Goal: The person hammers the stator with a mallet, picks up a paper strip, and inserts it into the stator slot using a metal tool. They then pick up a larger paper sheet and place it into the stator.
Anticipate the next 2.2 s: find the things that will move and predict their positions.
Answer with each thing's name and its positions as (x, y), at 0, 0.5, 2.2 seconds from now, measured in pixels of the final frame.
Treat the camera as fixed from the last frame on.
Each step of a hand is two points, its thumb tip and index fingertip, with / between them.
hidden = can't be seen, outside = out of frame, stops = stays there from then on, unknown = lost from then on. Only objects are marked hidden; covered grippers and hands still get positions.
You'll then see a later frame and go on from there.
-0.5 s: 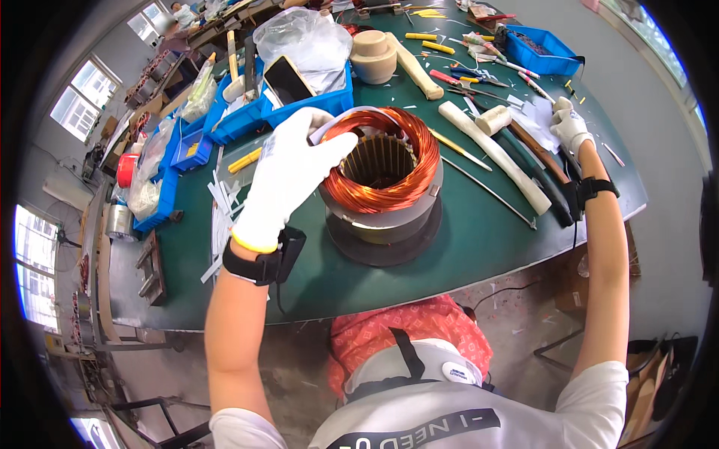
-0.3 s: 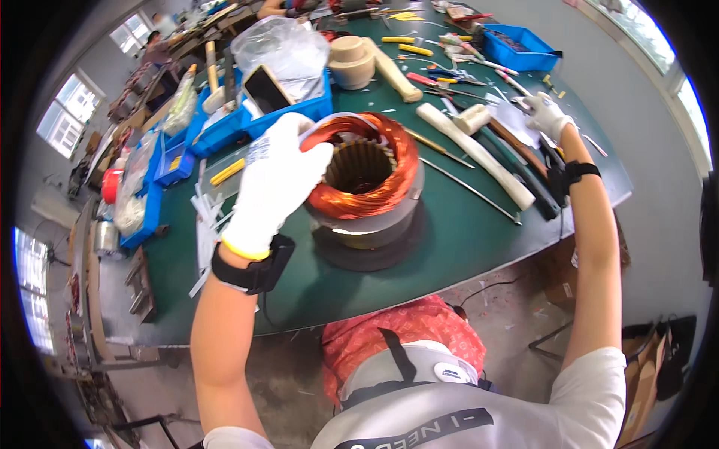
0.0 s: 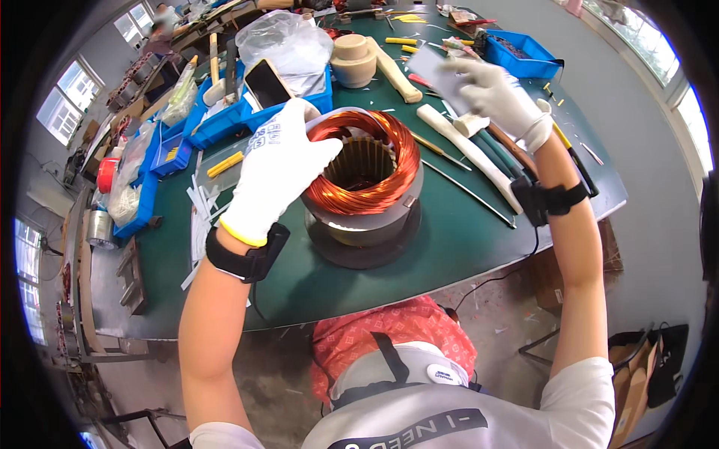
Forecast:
white rectangular paper sheet: (439, 74) (347, 81) (304, 223)
left hand: (331, 140)/(317, 124) (328, 134)/(317, 127) (274, 223)/(274, 211)
right hand: (466, 92)/(446, 69) (363, 108)/(365, 106) (363, 199)/(367, 158)

